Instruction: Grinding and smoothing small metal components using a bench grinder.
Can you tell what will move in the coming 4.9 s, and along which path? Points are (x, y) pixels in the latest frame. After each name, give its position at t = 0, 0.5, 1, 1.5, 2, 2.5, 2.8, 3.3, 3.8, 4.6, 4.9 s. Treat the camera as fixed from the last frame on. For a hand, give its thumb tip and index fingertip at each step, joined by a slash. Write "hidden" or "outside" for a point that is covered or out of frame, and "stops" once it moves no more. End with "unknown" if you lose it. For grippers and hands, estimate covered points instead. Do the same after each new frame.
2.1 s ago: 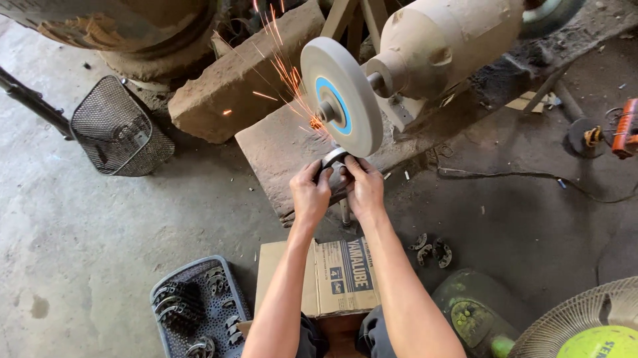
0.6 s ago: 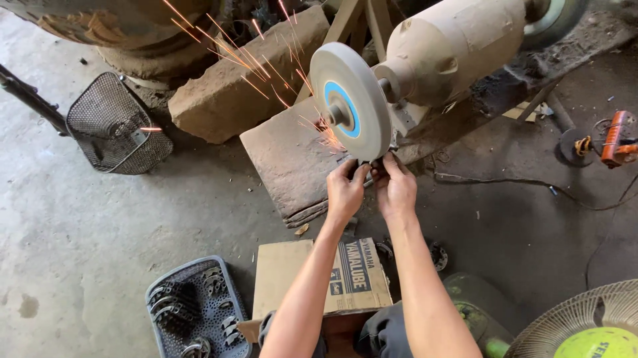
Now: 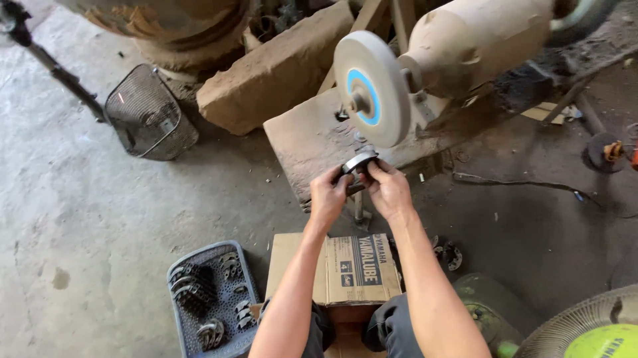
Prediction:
curved metal brake shoe: (358, 161) (352, 152) (343, 156) (354, 156) (351, 152) (328, 173) (279, 225) (238, 254) (218, 268) hidden hidden
left hand: (348, 176)/(349, 169) (344, 168)/(341, 164) (329, 171)/(329, 164) (345, 172)/(343, 168) (342, 169)/(340, 163) (323, 194)/(325, 190) (294, 242)/(294, 228) (267, 257)/(266, 245) (235, 267)/(231, 268) (230, 248)/(227, 247) (289, 230)/(290, 219)
right hand: (373, 162)/(368, 157) (366, 157)/(363, 152) (355, 162)/(350, 158) (366, 159)/(362, 156) (364, 158)/(360, 154) (336, 168)/(329, 167) (288, 207)/(281, 207) (266, 240)/(268, 240) (274, 224)/(275, 218) (270, 231)/(271, 229) (307, 233)/(307, 224)

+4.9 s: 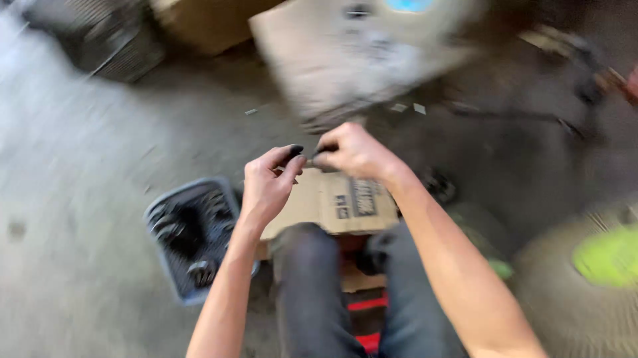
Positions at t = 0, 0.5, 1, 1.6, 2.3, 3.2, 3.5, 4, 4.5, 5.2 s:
curved metal brake shoe: hidden (461, 179) (461, 179) (443, 180) (472, 149) (395, 89) (391, 85) (400, 88) (390, 85) (389, 94)
left hand: (300, 157)/(300, 146) (486, 191)/(480, 174) (429, 220)/(429, 192) (435, 195)/(430, 176) (436, 159)/(431, 154) (378, 106)/(373, 103) (370, 102)/(367, 97) (374, 100)/(372, 93) (366, 105)/(363, 98) (368, 107)/(365, 98)
right hand: (319, 163)/(318, 154) (432, 221)/(431, 223) (442, 200)/(446, 202) (431, 185)/(430, 186) (436, 162)/(437, 153) (407, 99)/(400, 97) (397, 99)/(387, 96) (402, 96)/(393, 94) (395, 95)/(388, 92) (397, 97)/(388, 94)

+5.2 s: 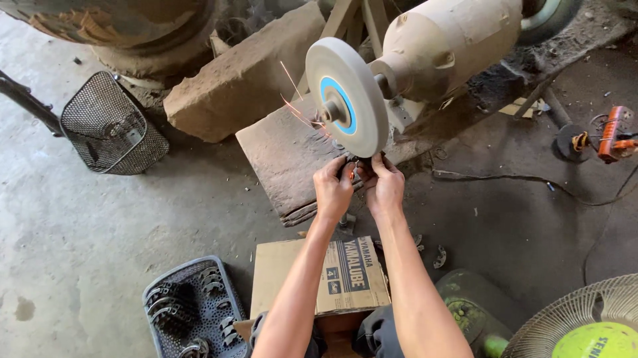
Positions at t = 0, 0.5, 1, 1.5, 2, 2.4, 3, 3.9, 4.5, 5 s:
left hand: (350, 164)/(347, 156) (350, 168)/(346, 161) (350, 171)/(350, 166) (346, 175)/(347, 176) (348, 174)/(346, 171) (349, 174)/(348, 171) (347, 178)/(348, 180) (342, 173)/(339, 170) (339, 175)/(337, 171) (345, 169)/(343, 161)
right hand: (378, 153)/(370, 149) (375, 153)/(369, 150) (372, 152)/(366, 148) (366, 156)/(358, 153) (369, 153)/(362, 150) (369, 153)/(362, 150) (365, 156)/(357, 155) (365, 152)/(359, 150) (360, 157)/(353, 153) (372, 153)/(364, 150)

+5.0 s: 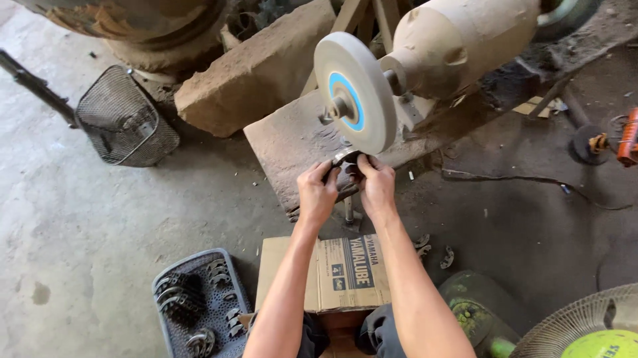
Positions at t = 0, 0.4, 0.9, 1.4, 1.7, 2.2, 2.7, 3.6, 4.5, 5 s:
curved metal brake shoe: (345, 156) (357, 159) (360, 161) (355, 160) (368, 160) (342, 158) (364, 158) (259, 244) (197, 258) (193, 249)
left hand: (337, 170)/(335, 162) (343, 167)/(341, 161) (357, 160)/(355, 159) (341, 167)/(340, 163) (352, 162)/(354, 165) (335, 174)/(337, 176) (346, 163)/(348, 150) (286, 249)/(283, 234) (228, 267)/(224, 264) (224, 262)/(221, 259)
right hand: (364, 154)/(356, 151) (371, 158)/(363, 155) (383, 153)/(375, 150) (368, 162)/(360, 160) (380, 159)/(372, 158) (355, 154)/(347, 156) (378, 156)/(370, 152) (282, 207)/(273, 209) (249, 237)/(251, 236) (256, 229)/(258, 229)

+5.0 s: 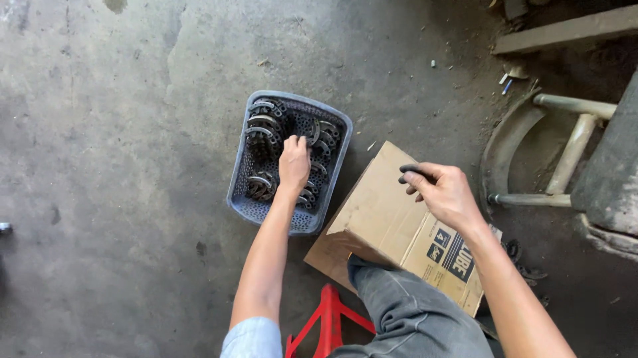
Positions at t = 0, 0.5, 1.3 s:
curved metal brake shoe: (318, 169) (312, 167) (312, 136)
left hand: (306, 149)/(304, 144) (322, 172)/(313, 177) (308, 151)/(307, 152)
right hand: (407, 177)/(402, 174) (404, 175)/(399, 172) (394, 177)/(389, 175)

